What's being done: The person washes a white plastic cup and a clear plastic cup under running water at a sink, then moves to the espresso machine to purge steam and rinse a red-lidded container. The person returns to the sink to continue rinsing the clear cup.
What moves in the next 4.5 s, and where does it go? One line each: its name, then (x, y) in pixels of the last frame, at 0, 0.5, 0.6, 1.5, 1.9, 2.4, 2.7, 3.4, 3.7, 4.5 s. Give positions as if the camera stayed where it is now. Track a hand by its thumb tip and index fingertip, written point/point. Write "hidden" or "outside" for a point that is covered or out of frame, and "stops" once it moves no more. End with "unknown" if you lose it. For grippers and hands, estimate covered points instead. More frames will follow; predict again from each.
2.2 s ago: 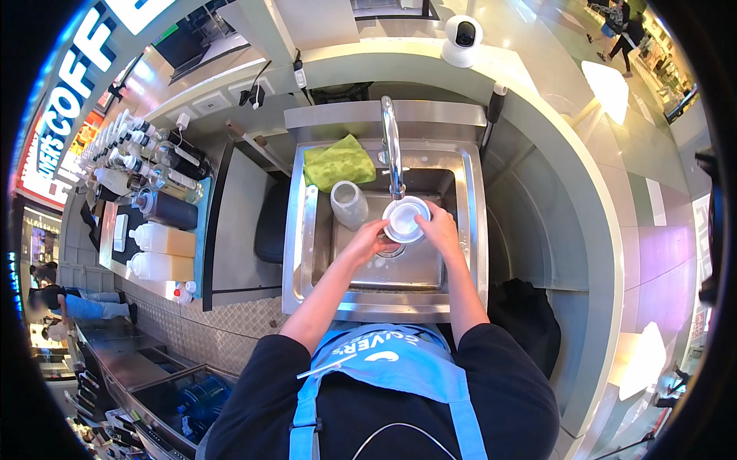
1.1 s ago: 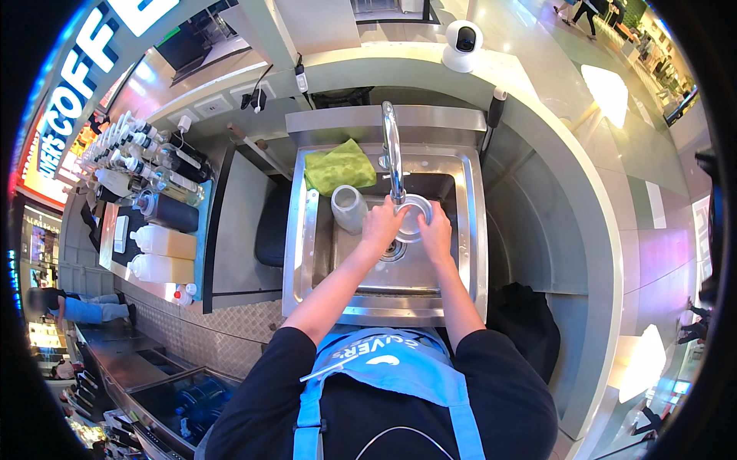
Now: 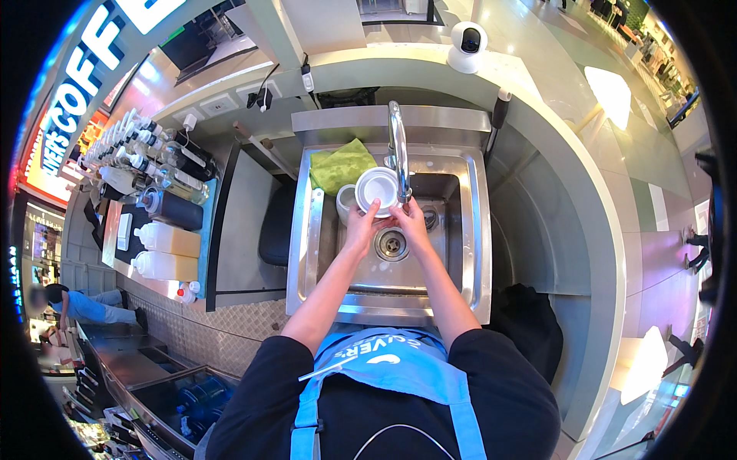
white plastic cup: (378, 191) (382, 203) (379, 201) (392, 235) (407, 240) (415, 211) (412, 209) (392, 235) (385, 220) (384, 230)
left hand: (377, 200)/(372, 198) (385, 211)/(372, 208) (380, 209)/(370, 207) (383, 216)/(379, 222) (407, 220)/(408, 210) (407, 225)/(401, 199) (398, 209)/(397, 197) (393, 211)/(392, 209) (376, 200)/(374, 199) (388, 210)/(388, 207)
right hand: (392, 205)/(397, 191) (399, 205)/(397, 209) (390, 209)/(391, 206) (395, 217)/(395, 211) (411, 221)/(409, 215) (434, 195)/(433, 192) (436, 204)/(425, 204) (399, 216)/(396, 217) (393, 223)/(392, 202) (396, 223)/(402, 222)

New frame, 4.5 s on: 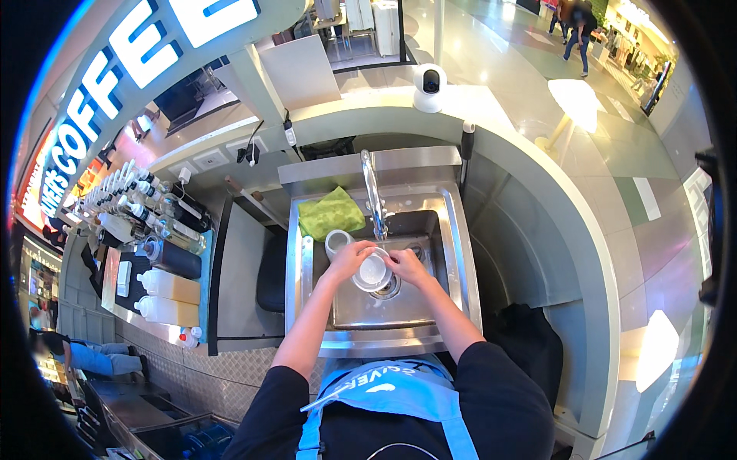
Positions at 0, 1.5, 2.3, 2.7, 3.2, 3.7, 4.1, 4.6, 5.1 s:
white plastic cup: (372, 269) (387, 264) (369, 242) (377, 241) (387, 242) (387, 238) (371, 244) (390, 250) (381, 242)
left hand: (373, 250)/(373, 247) (383, 253)/(383, 241) (367, 258)/(347, 241) (375, 250)/(375, 246) (372, 252)/(367, 246) (380, 243)/(384, 244) (363, 240)/(373, 235) (384, 252)/(384, 242) (373, 258)/(368, 254)
right hand: (382, 261)/(388, 260) (398, 259)/(384, 242) (376, 252)/(387, 231) (390, 243)/(400, 230) (396, 244)/(399, 239) (385, 243)/(392, 236) (371, 248)/(372, 242) (400, 235)/(393, 241) (408, 234)/(386, 229)

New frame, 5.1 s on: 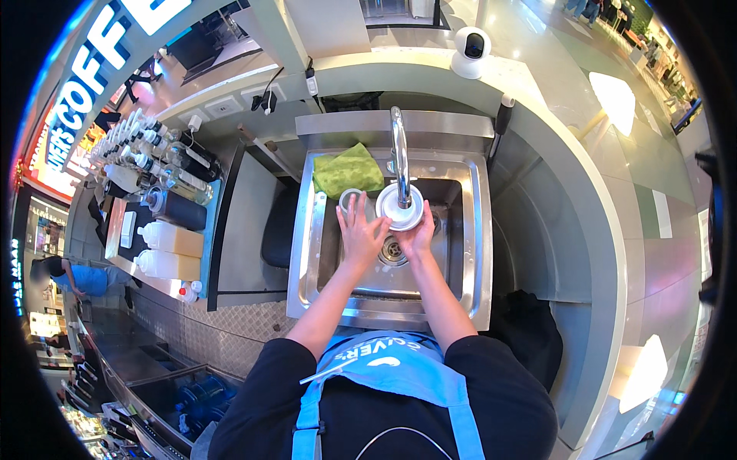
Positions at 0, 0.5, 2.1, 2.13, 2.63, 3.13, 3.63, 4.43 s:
white plastic cup: (400, 207) (405, 218) (399, 244) (399, 244) (392, 234) (388, 219) (403, 189) (390, 198)
left hand: (389, 224)/(384, 219) (400, 210)/(400, 201) (390, 224)/(379, 233) (390, 225)/(379, 234) (383, 213)/(370, 216) (380, 199)/(367, 203) (394, 209)/(379, 188) (378, 209)/(368, 189)
right hand: (428, 203)/(406, 194) (430, 214)/(410, 205) (422, 220)/(396, 231) (422, 221)/(396, 232) (412, 213)/(397, 222) (412, 202)/(397, 203) (431, 195)/(427, 189) (402, 207)/(403, 199)

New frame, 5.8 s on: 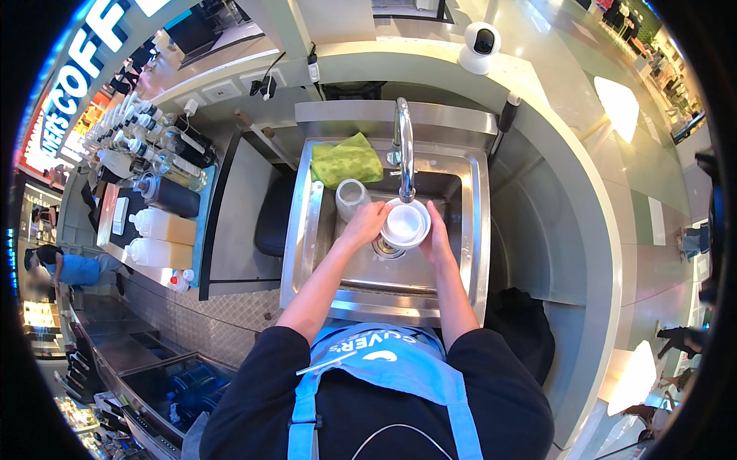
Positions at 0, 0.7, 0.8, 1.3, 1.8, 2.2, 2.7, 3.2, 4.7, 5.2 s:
white plastic cup: (405, 223) (414, 245) (415, 243) (401, 201) (391, 196) (384, 193) (385, 217) (404, 227) (417, 233) (408, 208)
left hand: (391, 207)/(387, 216) (361, 231)/(357, 224) (356, 237)/(352, 231) (336, 237)/(339, 232) (329, 237)/(333, 232) (326, 237)/(331, 233) (326, 237)/(330, 233) (331, 237)/(335, 232) (356, 260)/(359, 252) (412, 208)/(405, 200)
right hand: (428, 203)/(407, 204) (402, 243)/(422, 223) (406, 236)/(420, 223) (425, 192)/(393, 186) (417, 185)/(378, 180) (409, 178)/(370, 174) (408, 198)/(368, 201) (423, 207)/(392, 214) (411, 222)/(421, 212) (422, 198)/(398, 194)

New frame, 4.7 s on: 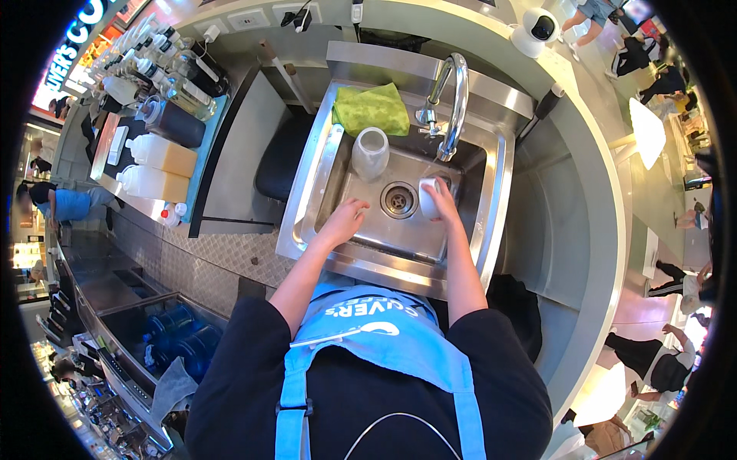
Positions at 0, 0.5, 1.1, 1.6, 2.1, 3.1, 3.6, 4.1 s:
white plastic cup: (430, 199) (428, 171) (412, 161) (399, 158) (408, 174) (417, 170) (416, 153) (418, 194)
left hand: (364, 214)/(368, 206) (433, 171)/(425, 162) (418, 162)/(411, 162) (373, 142)/(392, 142) (385, 152)/(399, 158) (387, 199)/(386, 183) (360, 192)/(359, 180) (370, 166)/(375, 149)
right hand: (426, 186)/(436, 178) (444, 163)/(420, 154) (422, 153)/(415, 147) (406, 179)/(407, 169) (427, 164)/(431, 160) (451, 165)/(425, 151) (452, 149)/(410, 127) (440, 177)/(418, 173)

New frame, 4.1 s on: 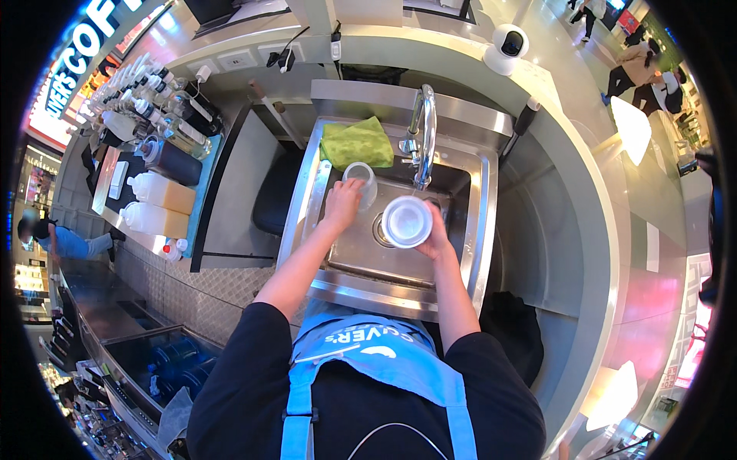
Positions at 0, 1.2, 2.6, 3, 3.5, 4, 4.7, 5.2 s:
white plastic cup: (407, 222) (428, 257) (279, 262) (156, 339) (152, 358) (128, 407) (131, 430) (131, 430)
small white bottle with red cap: (172, 251) (172, 251) (172, 251) (172, 251) (186, 235) (131, 293) (114, 373) (124, 401)
left hand: (359, 198)/(363, 181) (421, 158)/(412, 157) (280, 274)/(258, 231) (179, 344)/(159, 328) (167, 356)/(156, 359) (132, 394)/(129, 417) (131, 401)/(133, 416) (123, 391)/(129, 408)
right hand: (426, 204)/(406, 201) (425, 246)/(433, 235) (316, 229)/(307, 225) (172, 282)/(179, 282) (187, 233)/(187, 226) (131, 289)/(129, 285) (115, 371)/(113, 370) (106, 427)/(105, 425)

